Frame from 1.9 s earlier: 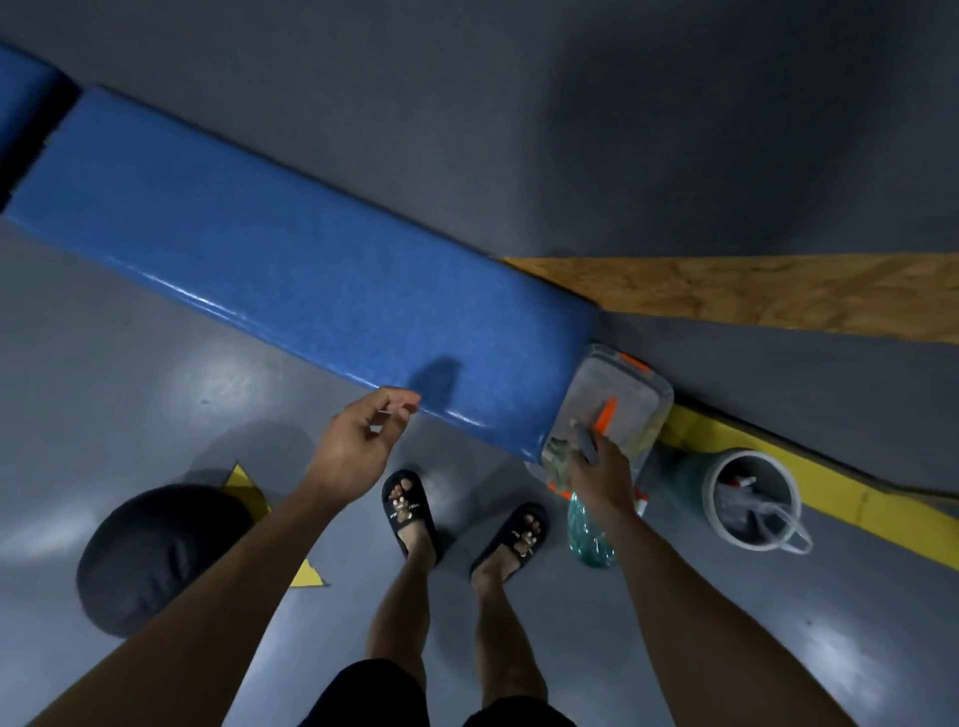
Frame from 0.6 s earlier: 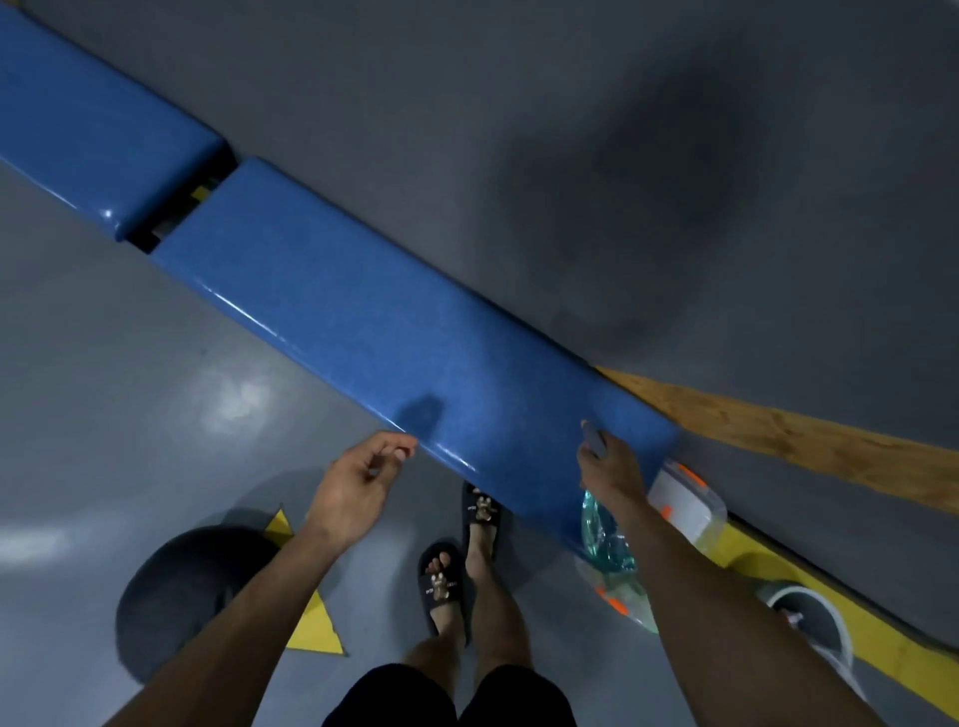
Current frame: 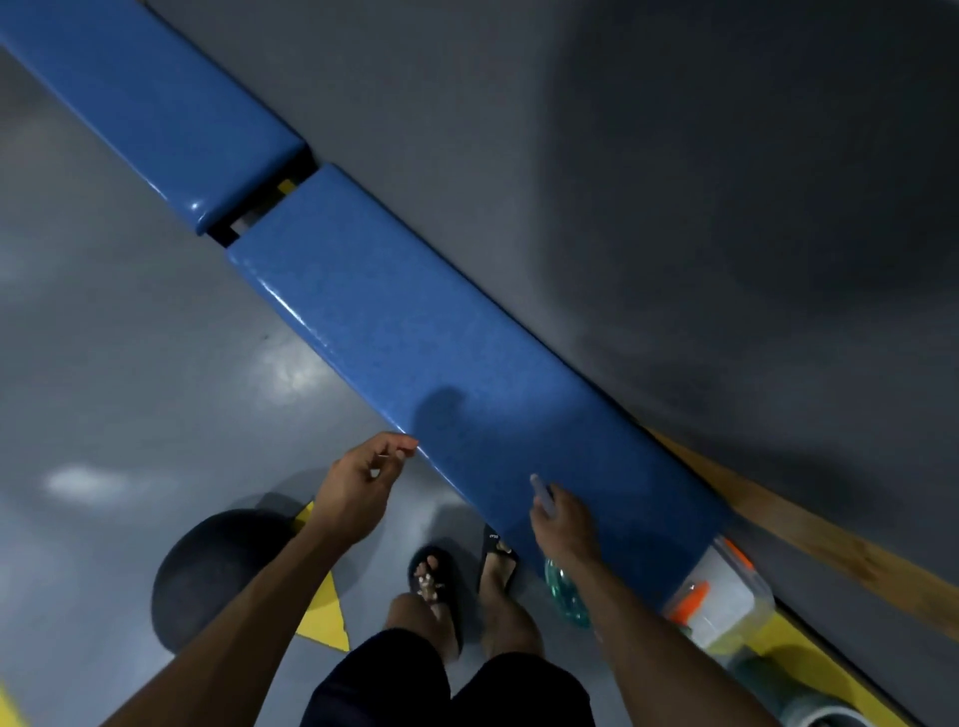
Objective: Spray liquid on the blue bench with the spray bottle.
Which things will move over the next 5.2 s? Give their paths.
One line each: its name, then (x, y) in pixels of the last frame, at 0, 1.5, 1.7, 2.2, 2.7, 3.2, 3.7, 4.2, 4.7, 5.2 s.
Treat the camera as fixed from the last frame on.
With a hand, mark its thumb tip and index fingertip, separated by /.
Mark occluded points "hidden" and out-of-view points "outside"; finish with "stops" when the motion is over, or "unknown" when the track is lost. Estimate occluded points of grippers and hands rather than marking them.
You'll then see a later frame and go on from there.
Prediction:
green translucent spray bottle: (560, 580) (418, 417) (369, 429) (385, 338) (335, 351) (248, 308) (288, 290) (212, 275) (278, 220) (133, 213)
left hand: (400, 452)/(416, 450) (196, 328)/(220, 327) (195, 307)/(212, 302) (203, 236)/(222, 237) (171, 221)/(192, 225) (79, 196)/(105, 202) (65, 154)/(94, 165) (75, 127)/(102, 139) (72, 102)/(98, 115) outside/(15, 95)
right hand: (534, 508)/(539, 512) (406, 358)/(404, 368) (343, 373)/(350, 378) (373, 286)/(378, 290) (307, 311)/(316, 309) (233, 264)/(249, 260) (295, 233)/(314, 235) (201, 234)/(217, 237) (281, 180)/(282, 184) (125, 180)/(142, 181)

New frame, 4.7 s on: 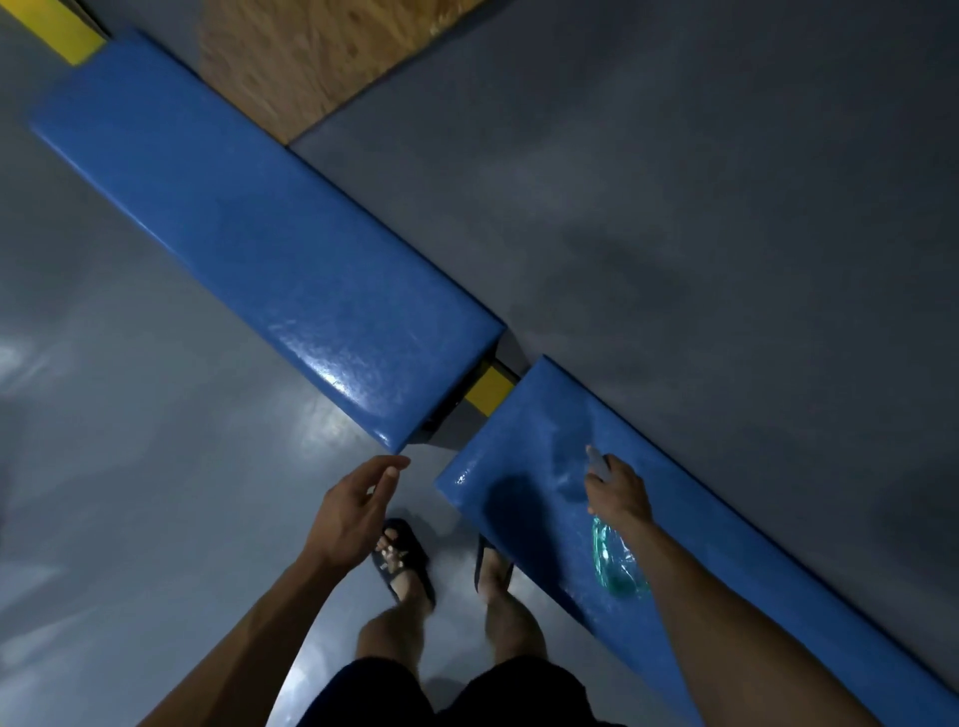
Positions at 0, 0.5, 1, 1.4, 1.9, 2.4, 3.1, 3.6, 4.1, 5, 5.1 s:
green translucent spray bottle: (610, 549) (430, 554) (414, 483) (364, 464) (360, 402) (335, 377) (275, 300) (129, 315) (175, 210) (69, 156) (70, 138)
left hand: (394, 468)/(410, 462) (265, 435)/(288, 432) (164, 391)/(195, 390) (156, 355)/(186, 355) (157, 294)/(184, 298) (150, 252)/(176, 257) (30, 201)/(57, 207) outside outside outside outside
right hand: (591, 478)/(584, 476) (399, 493)/(407, 478) (403, 406)/(419, 401) (342, 399)/(353, 399) (352, 339)/(360, 344) (314, 321)/(326, 324) (276, 238)/(285, 245) (114, 258)/(142, 268) (182, 163)/(180, 165) (70, 113)/(81, 117) (77, 97)/(79, 98)

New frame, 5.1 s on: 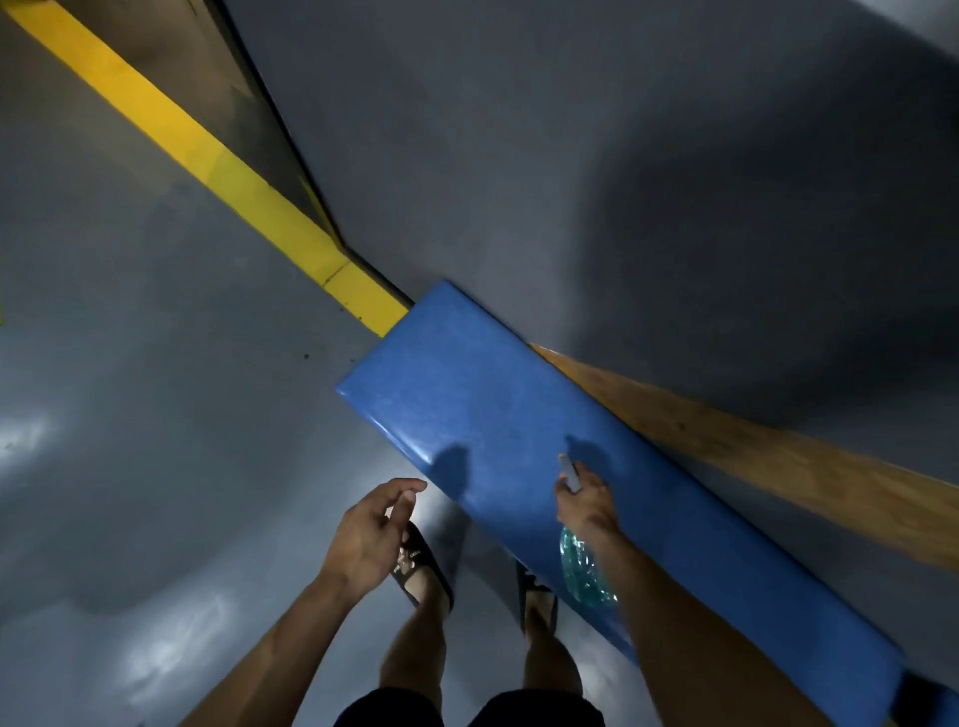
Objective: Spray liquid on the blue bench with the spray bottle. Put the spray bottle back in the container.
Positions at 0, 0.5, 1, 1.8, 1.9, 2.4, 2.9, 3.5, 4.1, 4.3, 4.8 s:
green translucent spray bottle: (581, 558) (483, 547) (432, 475) (388, 461) (367, 466) (392, 402) (390, 502) outside hidden hidden hidden
left hand: (410, 492)/(427, 490) (334, 436)/(354, 434) (288, 373)/(303, 370) (249, 334)/(269, 333) (229, 332)/(249, 332) (195, 298)/(216, 300) (331, 350)/(349, 351) outside unknown
right hand: (558, 485)/(561, 486) (453, 479)/(455, 470) (396, 418)/(404, 415) (356, 406)/(372, 400) (343, 409)/(356, 406) (394, 331)/(394, 334) (412, 431)/(406, 424) outside unknown

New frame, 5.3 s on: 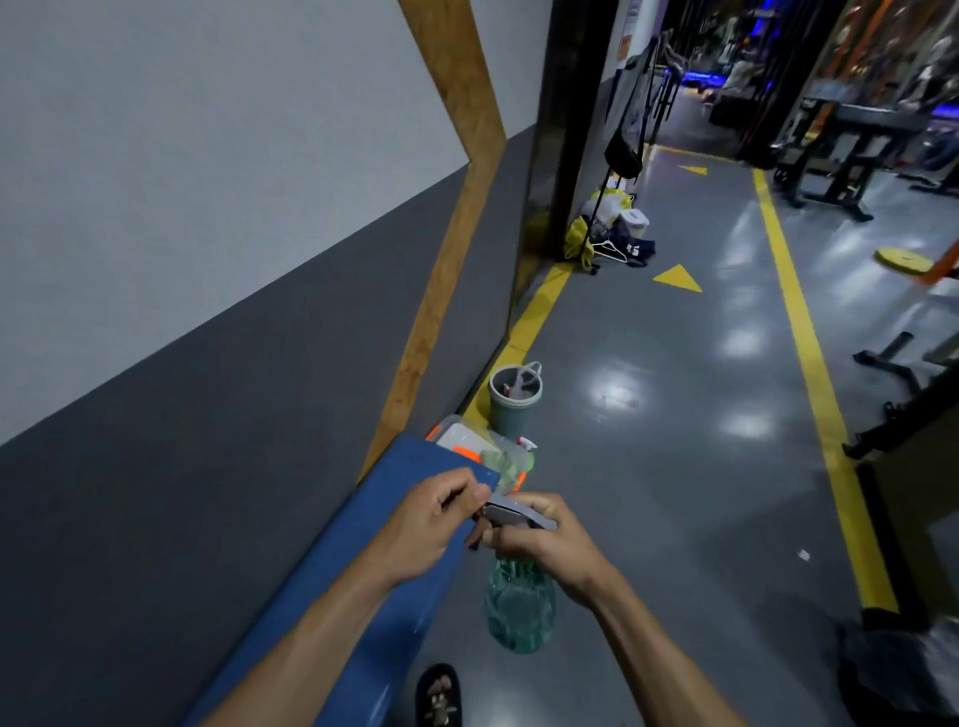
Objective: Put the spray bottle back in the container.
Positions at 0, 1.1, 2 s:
green translucent spray bottle: (520, 585) (497, 378) (476, 418)
left hand: (488, 482)/(464, 515) (471, 366)/(472, 369) (461, 425)/(464, 421)
right hand: (491, 541)/(485, 534) (503, 373)/(497, 371) (482, 412)/(475, 415)

